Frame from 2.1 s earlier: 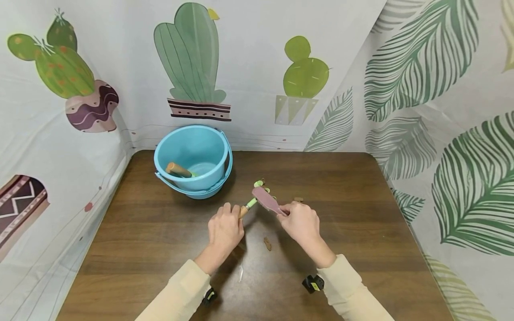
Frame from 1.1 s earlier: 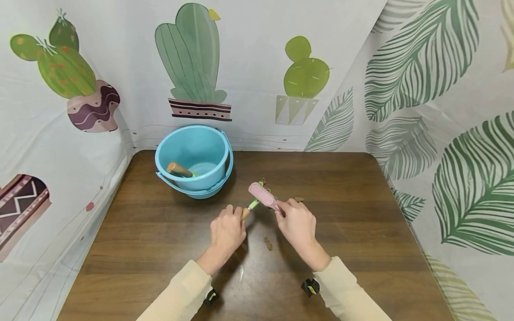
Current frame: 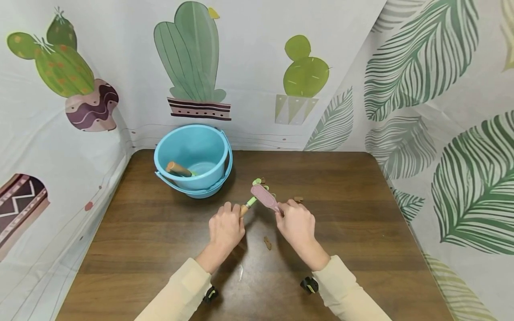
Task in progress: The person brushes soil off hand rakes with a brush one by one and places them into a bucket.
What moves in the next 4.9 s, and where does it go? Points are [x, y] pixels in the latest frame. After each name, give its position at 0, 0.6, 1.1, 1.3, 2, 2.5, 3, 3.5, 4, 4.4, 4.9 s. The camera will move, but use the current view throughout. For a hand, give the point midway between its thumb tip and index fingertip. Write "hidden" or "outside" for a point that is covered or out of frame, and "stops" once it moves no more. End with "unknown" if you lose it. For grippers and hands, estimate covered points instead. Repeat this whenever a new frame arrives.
right hand: [281, 209] [285, 213] [282, 208] [280, 207] [281, 209] [283, 212] [287, 215] [285, 216] [281, 212] [284, 215] [289, 219]

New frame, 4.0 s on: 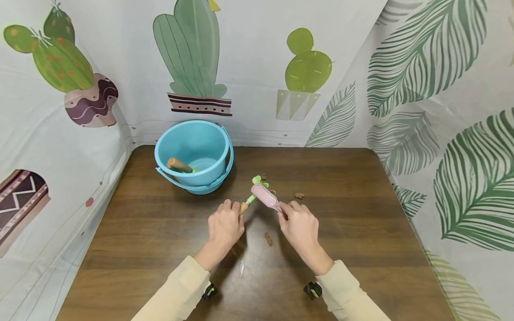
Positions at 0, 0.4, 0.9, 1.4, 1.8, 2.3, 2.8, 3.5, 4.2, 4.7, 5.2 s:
green hand rake with wooden handle: [250, 200] [247, 197] [243, 195] [241, 196] [241, 197] [241, 199] [244, 202] [247, 207] [248, 208] [250, 209] [252, 210]
pink brush: [270, 200] [273, 202] [276, 205] [284, 206] [286, 206] [286, 206] [288, 205] [287, 202] [285, 200] [277, 199] [271, 198]
left hand: [239, 214] [237, 211] [234, 209] [232, 209] [233, 209] [234, 211] [240, 213] [247, 220] [250, 220] stops
right hand: [282, 209] [285, 211] [290, 215] [297, 215] [299, 214] [299, 215] [301, 215] [299, 212] [296, 209] [289, 206] [283, 203]

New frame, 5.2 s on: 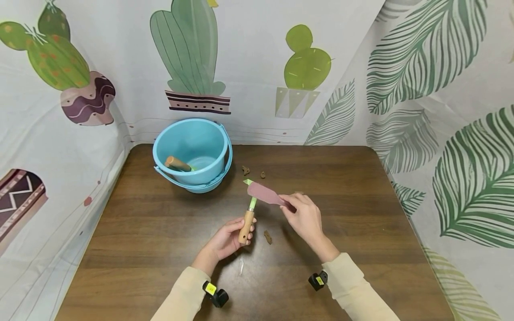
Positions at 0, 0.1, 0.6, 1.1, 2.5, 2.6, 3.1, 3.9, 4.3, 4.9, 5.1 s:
pink brush: [271, 196] [270, 196] [274, 196] [283, 195] [280, 195] [281, 196] [284, 196] [285, 194] [278, 197] [282, 198] [283, 198]
left hand: [251, 223] [252, 223] [249, 223] [247, 222] [250, 225] [250, 226] [249, 226] [250, 228] [251, 231] stops
right hand: [283, 202] [282, 202] [287, 202] [296, 201] [292, 202] [293, 201] [296, 202] [297, 201] [291, 203] [295, 204] [296, 204]

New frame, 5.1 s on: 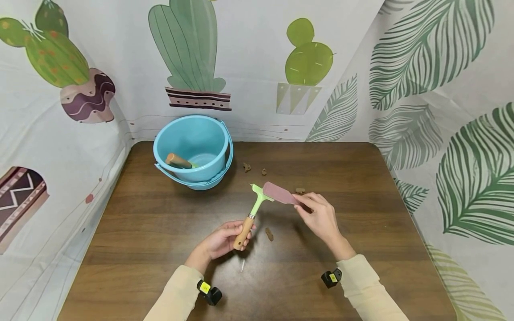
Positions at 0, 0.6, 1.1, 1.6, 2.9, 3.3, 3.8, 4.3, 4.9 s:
green hand rake with wooden handle: [253, 213] [248, 212] [248, 210] [251, 208] [249, 207] [250, 207] [250, 206] [244, 206] [244, 212]

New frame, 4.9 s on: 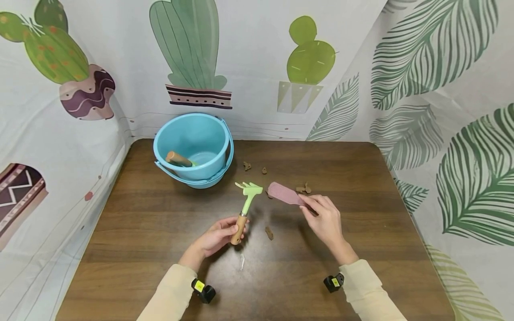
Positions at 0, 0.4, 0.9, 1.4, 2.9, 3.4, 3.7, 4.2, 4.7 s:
left hand: [246, 226] [244, 226] [243, 221] [241, 218] stops

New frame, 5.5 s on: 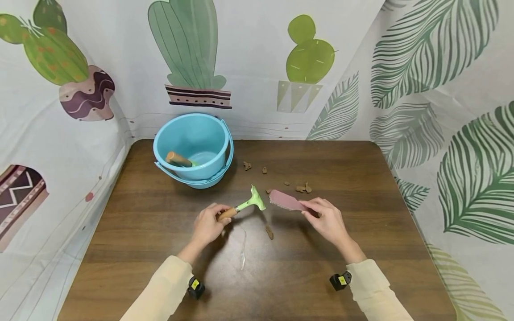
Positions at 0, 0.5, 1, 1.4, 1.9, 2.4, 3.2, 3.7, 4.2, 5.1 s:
green hand rake with wooden handle: [239, 207] [234, 204] [230, 198] [227, 193] [222, 183] [216, 170] [203, 146] [197, 141] [197, 142] [198, 147]
pink brush: [292, 202] [297, 205] [300, 205] [303, 205] [305, 207] [307, 209] [307, 206] [309, 206] [311, 205] [316, 208]
left hand: [232, 214] [225, 210] [219, 203] [215, 196] [210, 186] [202, 172] [190, 150] [183, 144] [187, 147] [192, 154]
right hand: [303, 209] [308, 211] [312, 212] [315, 212] [317, 213] [319, 216] [319, 214] [321, 215] [324, 215] [329, 217]

